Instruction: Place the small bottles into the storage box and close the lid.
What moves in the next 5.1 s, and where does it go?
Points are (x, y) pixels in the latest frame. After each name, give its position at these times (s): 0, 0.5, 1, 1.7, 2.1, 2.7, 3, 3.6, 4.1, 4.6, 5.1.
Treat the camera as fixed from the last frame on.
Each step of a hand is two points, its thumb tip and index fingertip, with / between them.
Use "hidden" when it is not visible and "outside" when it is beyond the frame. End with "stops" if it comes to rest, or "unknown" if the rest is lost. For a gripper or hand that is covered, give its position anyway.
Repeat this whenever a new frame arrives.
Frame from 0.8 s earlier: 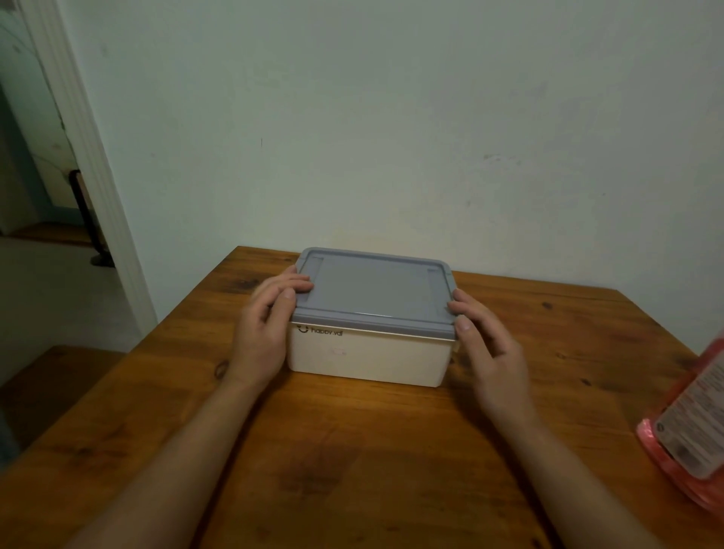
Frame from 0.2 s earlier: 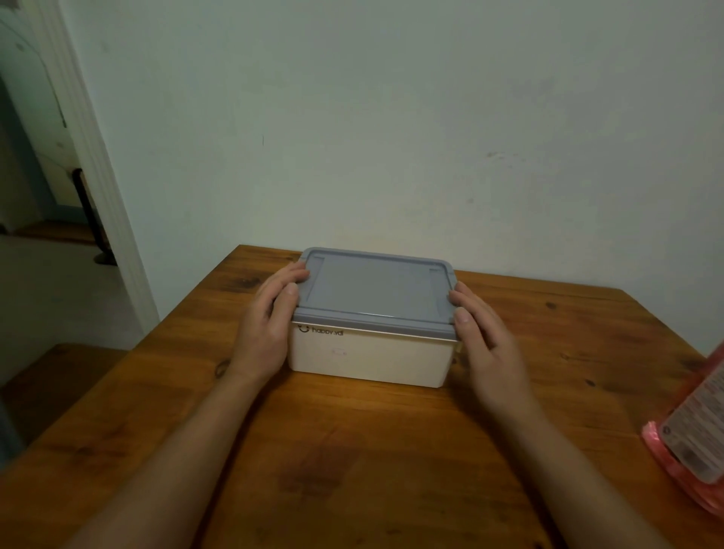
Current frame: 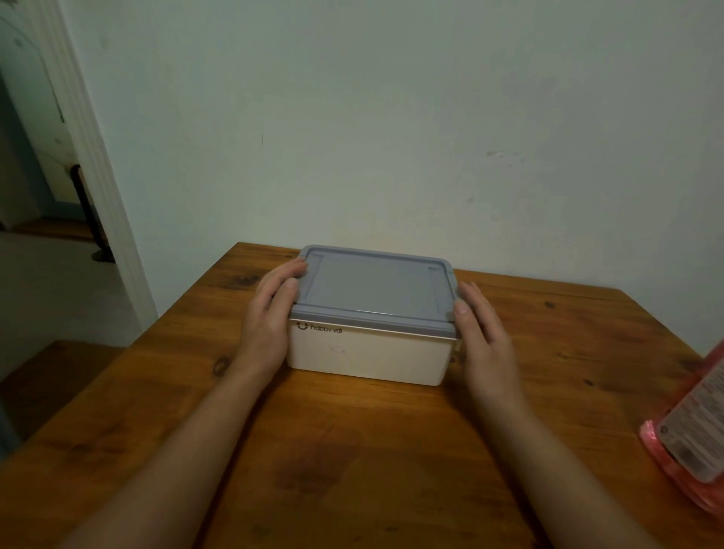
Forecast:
left hand: (293, 280)/(306, 262) (291, 279)/(284, 263) (292, 285)/(280, 256) (288, 283)/(292, 252) (287, 284)/(298, 254) (285, 282)/(290, 253) (285, 267)/(282, 245) (445, 302)/(446, 263) (554, 360)/(557, 322) (658, 403)/(657, 357) outside/(716, 379)
right hand: (454, 298)/(458, 275) (449, 297)/(464, 291) (450, 303)/(467, 279) (453, 304)/(466, 275) (453, 302)/(463, 274) (453, 302)/(462, 274) (451, 297)/(450, 275) (505, 318)/(520, 287) (584, 374)/(592, 335) (689, 428)/(681, 391) outside

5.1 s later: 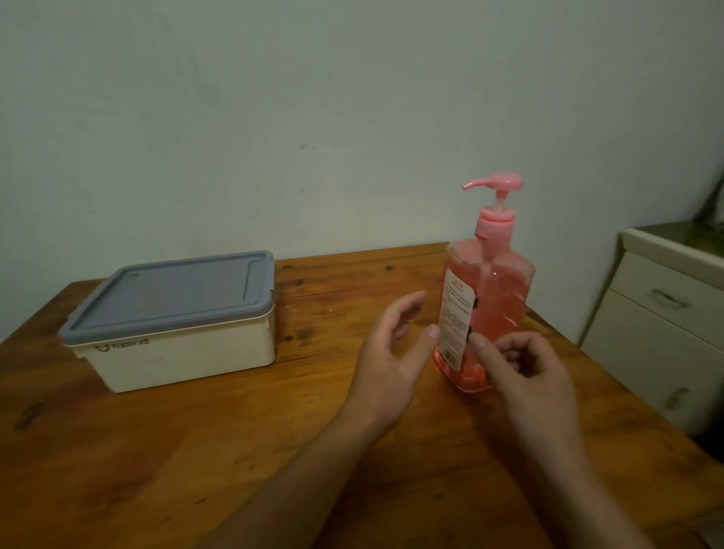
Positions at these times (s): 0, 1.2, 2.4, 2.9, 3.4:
pink pump bottle: (486, 299) (478, 297) (344, 263) (332, 256) (330, 256)
left hand: (437, 328)/(428, 292) (414, 324)/(406, 286) (300, 323)/(297, 288) (297, 328)/(295, 292) (294, 330)/(293, 294)
right hand: (473, 339)/(485, 350) (439, 339)/(468, 302) (304, 299)/(334, 279) (295, 294)/(324, 274) (286, 294)/(324, 268)

